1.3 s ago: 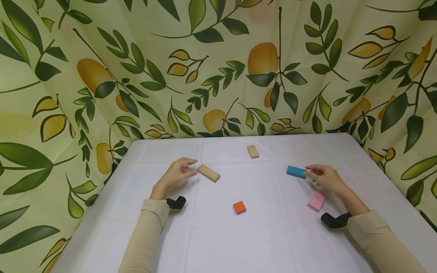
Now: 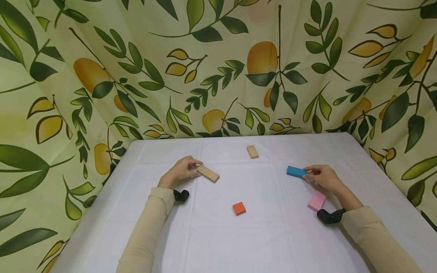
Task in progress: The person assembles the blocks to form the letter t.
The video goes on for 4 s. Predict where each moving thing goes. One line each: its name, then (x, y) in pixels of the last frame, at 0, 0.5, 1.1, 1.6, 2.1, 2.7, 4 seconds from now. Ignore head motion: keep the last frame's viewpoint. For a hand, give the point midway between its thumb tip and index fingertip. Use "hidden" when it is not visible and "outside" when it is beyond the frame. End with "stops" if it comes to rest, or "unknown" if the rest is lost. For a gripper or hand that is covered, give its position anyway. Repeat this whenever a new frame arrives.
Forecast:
long wooden block: (208, 174) (208, 174) (208, 174) (208, 174) (210, 172) (212, 173) (220, 173)
left hand: (202, 170) (203, 170) (202, 173) (201, 173) (202, 173) (205, 177) (213, 181)

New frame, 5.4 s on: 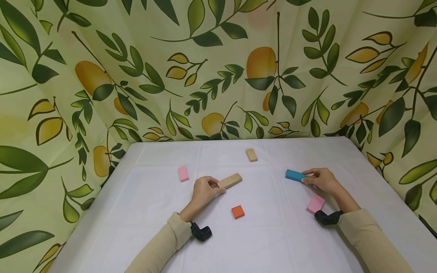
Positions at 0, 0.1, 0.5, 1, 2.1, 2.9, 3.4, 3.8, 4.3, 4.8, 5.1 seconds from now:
left hand: (224, 189) (224, 190) (226, 194) (226, 195) (227, 182) (231, 183) (232, 185) (233, 186) (232, 185) (234, 183) (237, 184)

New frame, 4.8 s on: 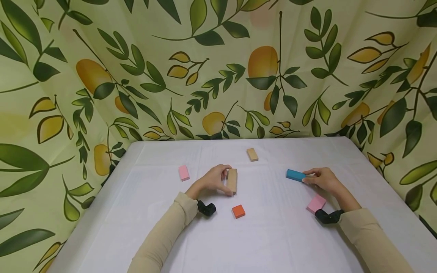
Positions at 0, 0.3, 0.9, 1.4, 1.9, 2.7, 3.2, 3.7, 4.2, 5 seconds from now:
left hand: (234, 183) (237, 183) (239, 185) (238, 184) (237, 187) (237, 191) (242, 195) (240, 195) stops

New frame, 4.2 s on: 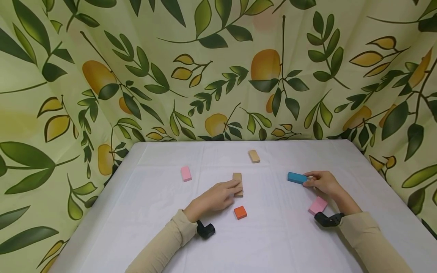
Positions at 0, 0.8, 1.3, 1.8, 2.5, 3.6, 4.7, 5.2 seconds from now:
blue block: (297, 178) (293, 177) (291, 177) (286, 177) (281, 175) (272, 176) (266, 174) (263, 174)
right hand: (309, 181) (304, 179) (301, 179) (296, 179) (291, 178) (281, 178) (275, 176) (271, 175)

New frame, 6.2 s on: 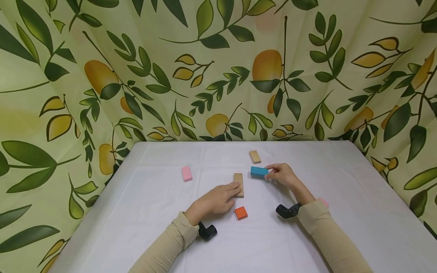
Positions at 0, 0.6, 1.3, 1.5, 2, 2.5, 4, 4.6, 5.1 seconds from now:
blue block: (259, 172) (257, 172) (253, 172) (251, 172) (250, 171) (248, 171) stops
right hand: (268, 173) (266, 173) (261, 173) (260, 173) (258, 171) (256, 171) stops

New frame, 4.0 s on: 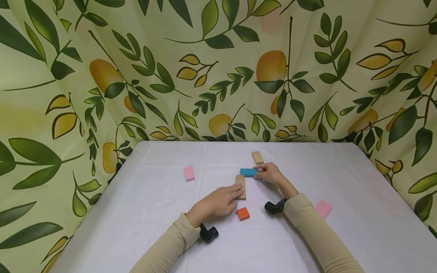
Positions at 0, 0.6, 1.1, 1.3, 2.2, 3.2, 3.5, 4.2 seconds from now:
right hand: (257, 173) (256, 172) (257, 170) (256, 171) (248, 179) (245, 186) stops

